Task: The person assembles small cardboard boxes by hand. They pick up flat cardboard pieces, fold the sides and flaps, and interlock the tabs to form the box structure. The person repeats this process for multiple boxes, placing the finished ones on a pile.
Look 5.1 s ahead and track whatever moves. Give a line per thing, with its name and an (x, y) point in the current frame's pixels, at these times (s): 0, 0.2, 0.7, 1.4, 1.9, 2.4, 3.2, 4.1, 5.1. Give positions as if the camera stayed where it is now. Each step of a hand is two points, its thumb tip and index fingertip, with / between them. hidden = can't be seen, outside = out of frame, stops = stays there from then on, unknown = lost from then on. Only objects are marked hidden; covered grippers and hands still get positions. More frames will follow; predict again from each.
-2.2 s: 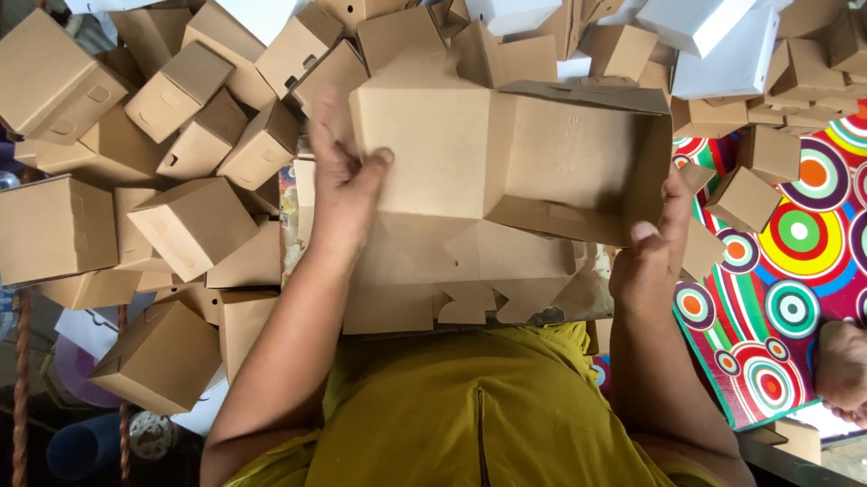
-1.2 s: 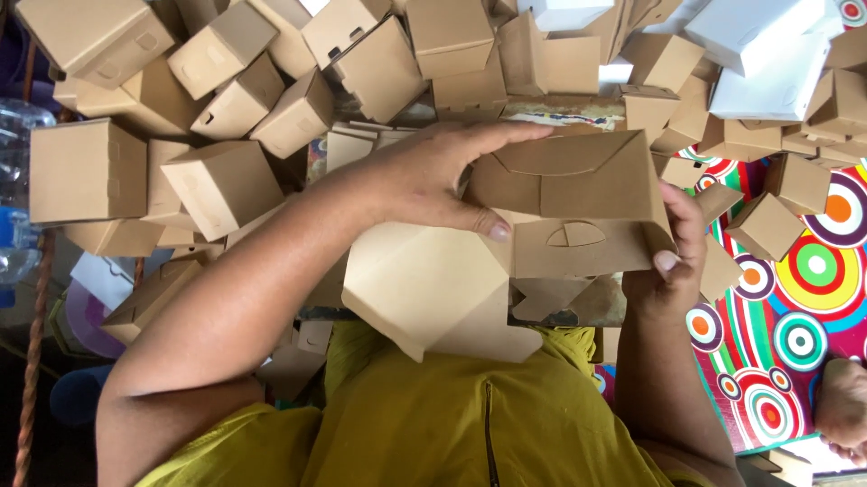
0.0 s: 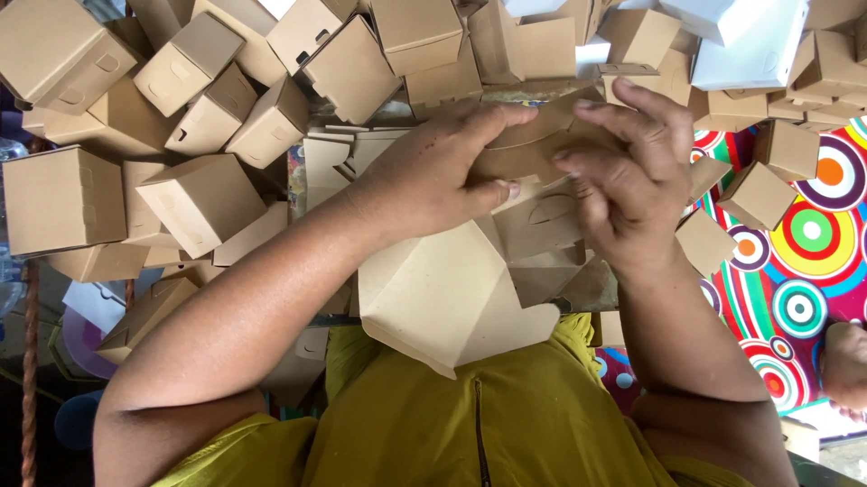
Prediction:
brown cardboard box with hinged lid: (494, 237) (496, 231) (502, 252) (507, 273) (505, 174) (562, 185) (563, 249) (571, 264) (573, 313)
left hand: (505, 190)/(532, 117) (502, 176)/(520, 133) (505, 162)/(489, 160) (481, 170)/(490, 167) (385, 88)/(376, 106) (426, 166)/(405, 109) (526, 192)/(535, 128) (525, 209)/(547, 157) (492, 191)/(507, 176)
right hand: (582, 160)/(566, 162) (663, 127)/(663, 127) (664, 112)/(675, 112) (585, 140)/(591, 139) (683, 177)/(737, 77) (652, 160)/(688, 98) (572, 220)/(585, 151) (589, 195)/(576, 161) (631, 217)/(613, 215)

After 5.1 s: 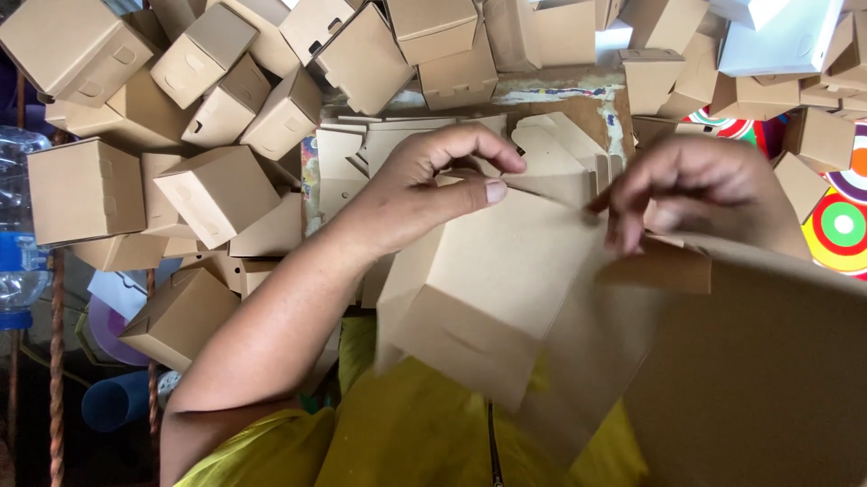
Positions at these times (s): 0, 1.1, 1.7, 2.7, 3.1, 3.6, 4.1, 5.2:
brown cardboard box with hinged lid: (583, 311) (527, 241) (543, 239) (454, 224) (455, 218) (468, 204) (465, 211) (464, 216)
left hand: (501, 186)/(516, 170) (494, 169)/(489, 161) (432, 170)/(443, 139) (340, 192)/(320, 161) (327, 209)/(297, 170) (364, 206)/(336, 153) (489, 212)/(488, 163) (467, 201)/(475, 161)
right hand: (645, 213)/(627, 210) (549, 185)/(528, 174) (606, 114)/(587, 102) (595, 245)/(594, 255) (593, 221)/(607, 218) (614, 204)/(632, 194) (499, 217)/(514, 159) (704, 288)/(711, 294)

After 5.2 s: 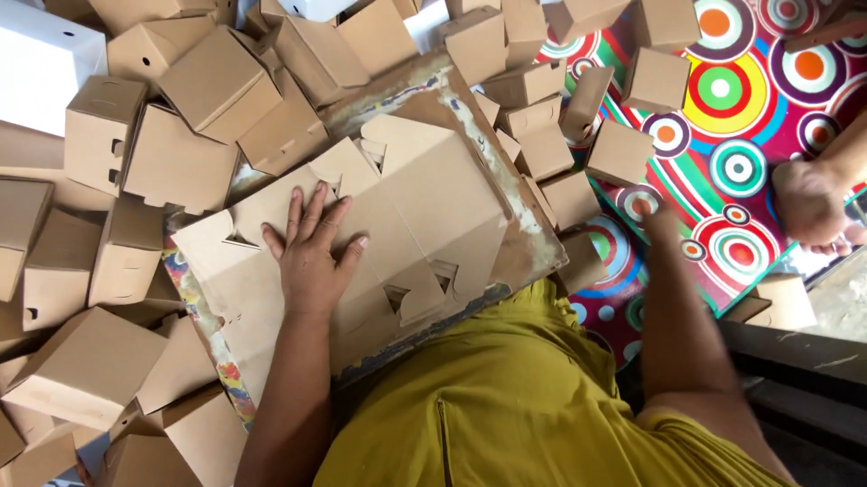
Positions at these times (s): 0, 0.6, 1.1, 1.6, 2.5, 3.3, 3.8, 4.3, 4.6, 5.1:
brown cardboard box with round holes: hidden hidden hidden outside (378, 173) (352, 257) (359, 244) (337, 267) (342, 296) (332, 331)
left hand: (364, 241)/(350, 202) (366, 245)/(350, 206) (369, 238)/(351, 204) (368, 238)/(352, 202) (284, 266)/(229, 227) (274, 337)/(255, 303) outside (326, 272)/(282, 220) (356, 319)/(318, 236) (275, 311)/(283, 307)
right hand: (631, 203)/(641, 204) (531, 94)/(543, 77) outside outside (448, 165)/(456, 102) (459, 179)/(428, 143) (409, 191)/(408, 154) (414, 260)/(392, 212) (419, 284)/(390, 236) (441, 197)/(412, 174)

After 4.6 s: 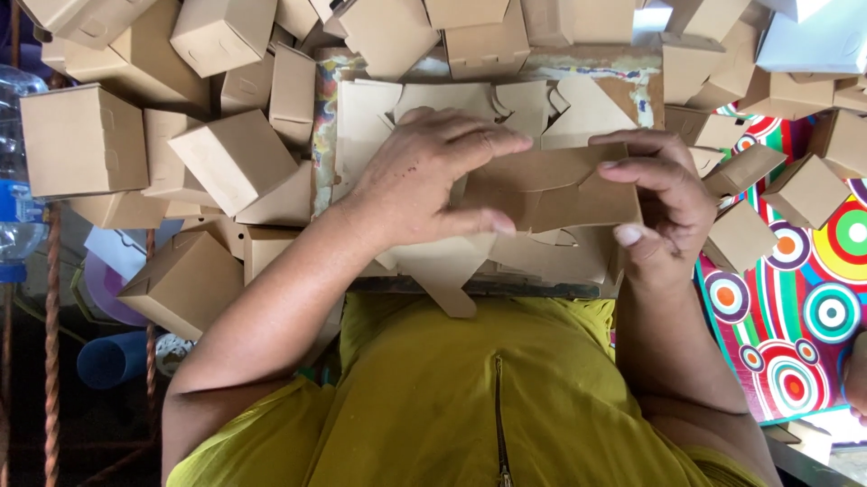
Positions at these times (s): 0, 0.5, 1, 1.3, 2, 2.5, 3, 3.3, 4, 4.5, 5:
brown cardboard box with round holes: (522, 203) (516, 229) hidden hidden (586, 221) hidden (605, 183) hidden hidden (530, 225) (544, 194)
left hand: (512, 231)/(530, 142) (503, 176)/(497, 179) (505, 158)/(508, 149) (517, 153)/(502, 170) (489, 143)/(499, 132) (393, 27)/(388, 50) (356, 79)/(316, 16) (547, 153)/(549, 88) (460, 129)/(483, 122) (375, 100)/(373, 104) (365, 186)/(346, 135)
right hand: (621, 225)/(603, 174) (696, 159)/(640, 133) (660, 154)/(626, 127) (622, 171)/(596, 144) (728, 107)/(701, 107) (604, 157)/(686, 39) (600, 130)/(609, 28) (555, 190)/(554, 97) (624, 132)/(613, 132) (752, 105)/(664, 120) (677, 170)/(672, 146)

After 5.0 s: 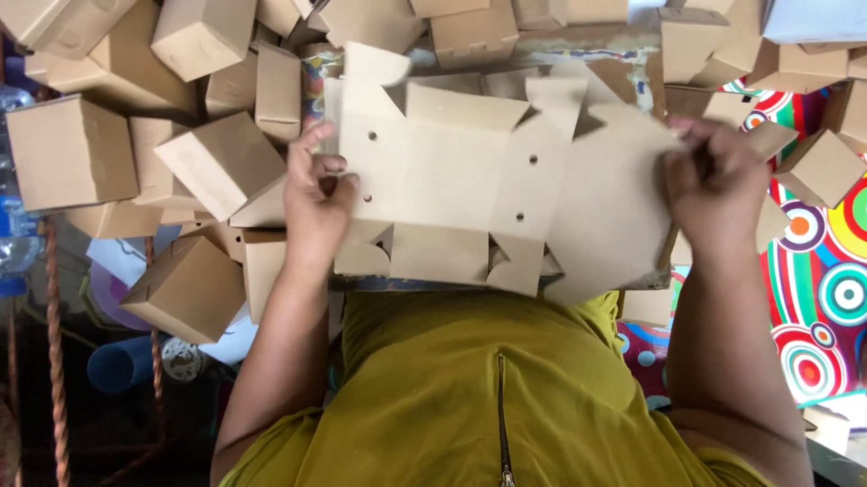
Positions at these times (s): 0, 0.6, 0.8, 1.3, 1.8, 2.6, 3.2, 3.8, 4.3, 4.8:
brown cardboard box with round holes: (501, 189) (430, 181) (384, 160) stops
brown cardboard box with locking tabs: hidden hidden hidden outside outside (539, 161) (502, 150) (487, 140) (528, 144) (542, 140)
left hand: (354, 181)/(331, 131) (396, 219)/(374, 161) (396, 218)/(374, 164) (401, 224)/(376, 169) (394, 223)/(375, 159) (469, 213)/(440, 126) (500, 210)/(380, 100) (506, 222)/(412, 97) (499, 237)/(444, 106) (398, 148)/(359, 65)
right hand: (677, 151)/(670, 125) (523, 195)/(523, 139) (536, 107)/(548, 57) outside outside (533, 203)/(624, 160) (497, 210)/(582, 150) (503, 236)/(593, 140) (539, 214)/(624, 110) (729, 152)/(711, 100)

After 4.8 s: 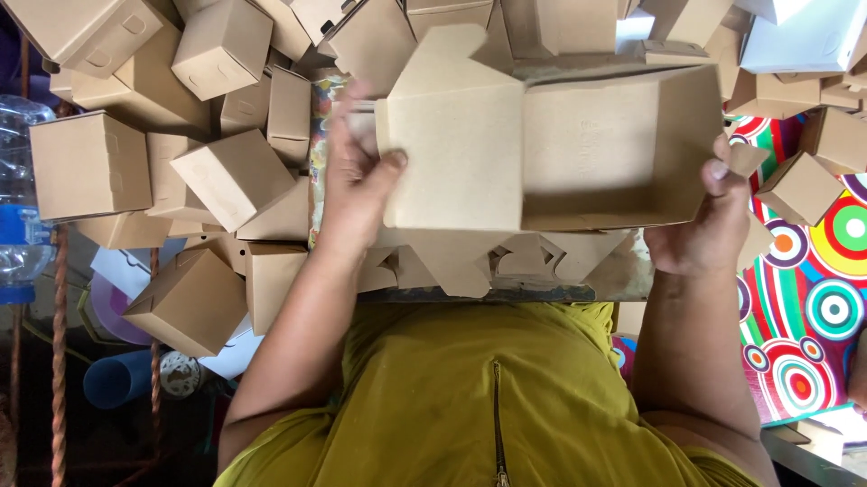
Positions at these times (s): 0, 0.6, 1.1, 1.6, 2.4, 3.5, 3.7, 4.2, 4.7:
brown cardboard box with locking tabs: (535, 156) (518, 173) (509, 211) (516, 182) (509, 233) (492, 108) (495, 117) (557, 194) (563, 253)
left hand: (401, 162)/(367, 86) (491, 137)/(489, 46) (492, 106)/(523, 108) (444, 91)/(461, 100) (454, 164)/(506, 148) (396, 91)/(411, 55) (421, 102)/(410, 63) (510, 184)/(485, 66) (526, 199)/(536, 134)
right hand: (706, 167)/(688, 120) (662, 193)/(651, 120) (663, 220)/(643, 119) (622, 218)/(655, 169) (647, 204)/(697, 102) (749, 140)/(738, 32) (635, 190)/(668, 49) (552, 204)/(570, 67) (565, 209)/(537, 143)

